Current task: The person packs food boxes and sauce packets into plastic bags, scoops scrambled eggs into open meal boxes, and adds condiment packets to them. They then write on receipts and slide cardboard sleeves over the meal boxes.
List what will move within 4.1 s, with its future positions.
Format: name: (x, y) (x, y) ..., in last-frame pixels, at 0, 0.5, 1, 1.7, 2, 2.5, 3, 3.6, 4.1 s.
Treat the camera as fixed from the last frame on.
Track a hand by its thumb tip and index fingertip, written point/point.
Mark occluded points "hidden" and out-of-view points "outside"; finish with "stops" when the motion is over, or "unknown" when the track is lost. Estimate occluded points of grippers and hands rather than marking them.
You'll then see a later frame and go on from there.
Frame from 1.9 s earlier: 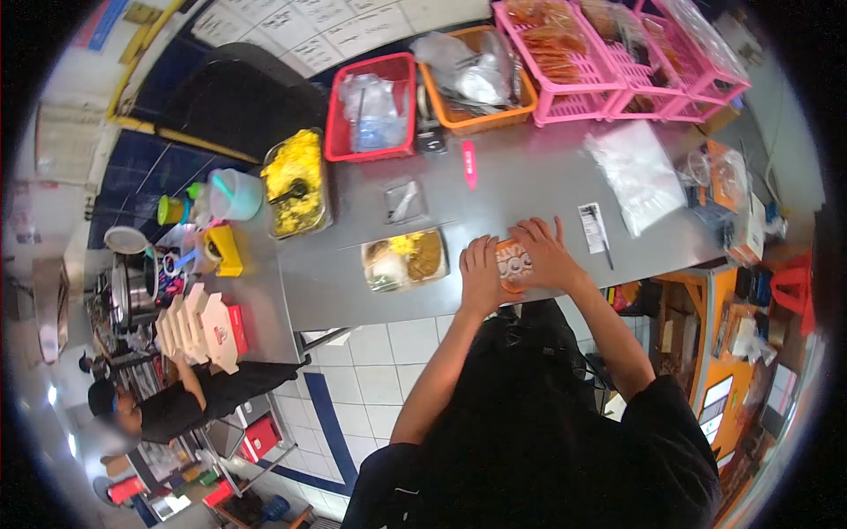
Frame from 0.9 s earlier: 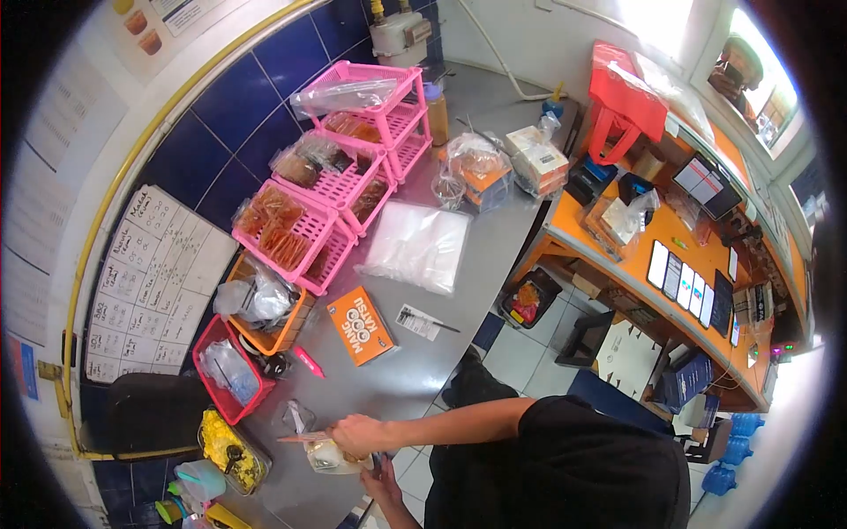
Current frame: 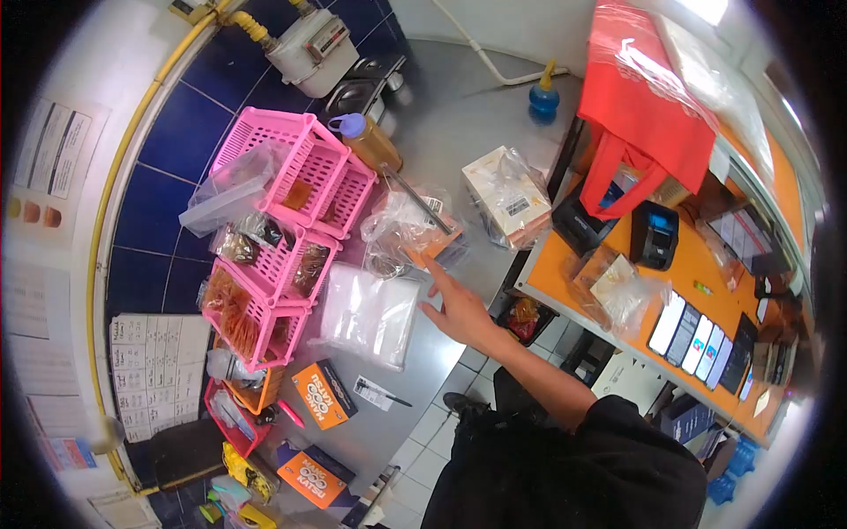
left hand: (421, 467)/(417, 464) (449, 452)/(447, 453) (462, 463)/(459, 463) (397, 436)/(390, 431) (391, 427)/(368, 413) (422, 441)/(397, 424) (437, 431)/(396, 417) (447, 434)/(407, 420) (453, 437)/(409, 425)
right hand: (425, 305)/(430, 253) (461, 290)/(462, 236) (504, 254)/(512, 205) (484, 399)/(479, 389) (396, 419)/(382, 402) (526, 433)/(531, 432) (621, 428)/(624, 422) (677, 381)/(694, 347) (677, 355)/(690, 319)

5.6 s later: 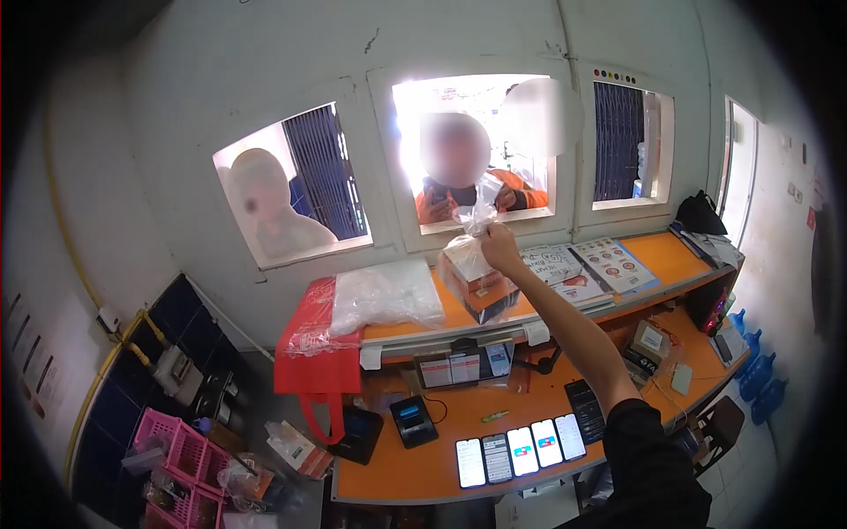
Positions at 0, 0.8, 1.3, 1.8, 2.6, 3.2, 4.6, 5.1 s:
left hand: (414, 470)/(389, 457) outside unknown
right hand: (479, 225)/(481, 227) (499, 304)/(503, 296) outside unknown

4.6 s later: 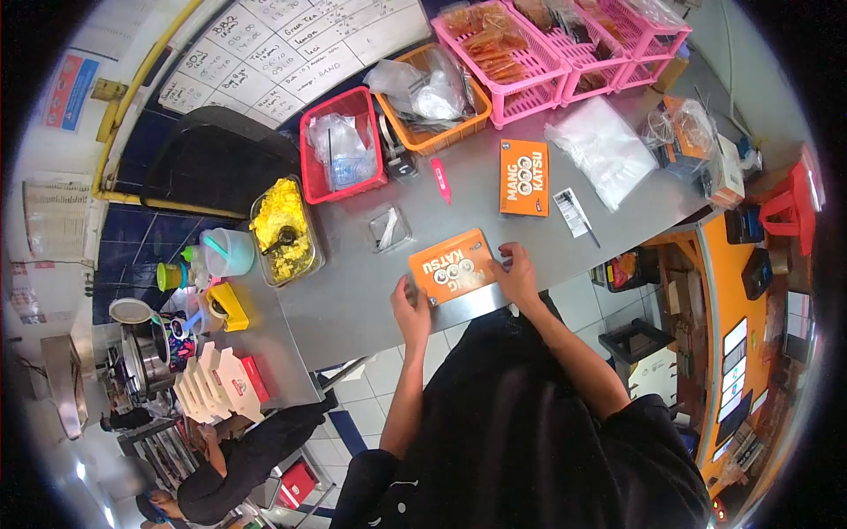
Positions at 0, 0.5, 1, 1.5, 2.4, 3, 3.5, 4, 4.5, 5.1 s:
orange Mang Katsu meal box with rice and egg: (453, 267) (458, 269) (458, 267) (470, 284) (472, 282) (472, 283) (467, 284) (509, 188) (533, 167) (534, 167)
thin black pen: (588, 227) (588, 227) (588, 227) (588, 227) (588, 227) (588, 227) (588, 227) (588, 227) (588, 223) (607, 208)
left hand: (429, 283)/(408, 270) (462, 289)/(437, 242) (463, 288)/(437, 242) (473, 306)/(442, 262) (473, 307)/(443, 262) (474, 308)/(446, 263) (463, 300)/(440, 256) (520, 207)/(503, 183) (528, 194)/(503, 173) (569, 269)/(573, 228)
right hand: (494, 254)/(499, 245) (465, 243)/(468, 234) (466, 240)/(470, 227) (403, 176)/(406, 169) (409, 193)/(412, 192) (460, 258)/(460, 250) (475, 280)/(483, 256) (523, 214)/(548, 179) (591, 221)/(598, 210) (587, 218)/(597, 208)

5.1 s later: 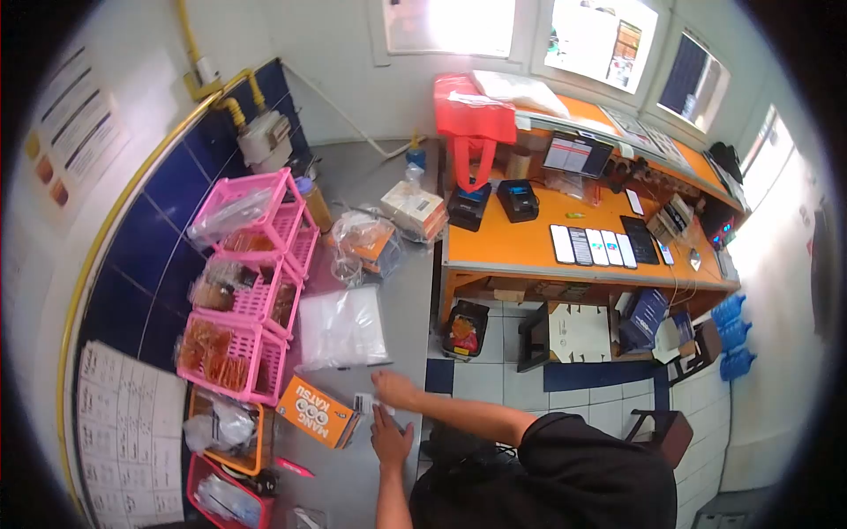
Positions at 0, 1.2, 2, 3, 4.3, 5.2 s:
white paper receipt: (369, 405) outside outside outside (461, 378) (323, 416)
left hand: (411, 424)/(380, 404) outside outside outside (448, 384)/(437, 369) (330, 430)/(332, 428)
right hand: (378, 387)/(376, 374) (255, 482)/(257, 480) (258, 484)/(254, 474) (308, 522)/(305, 512) (453, 360)/(450, 369) (292, 398)/(290, 394)

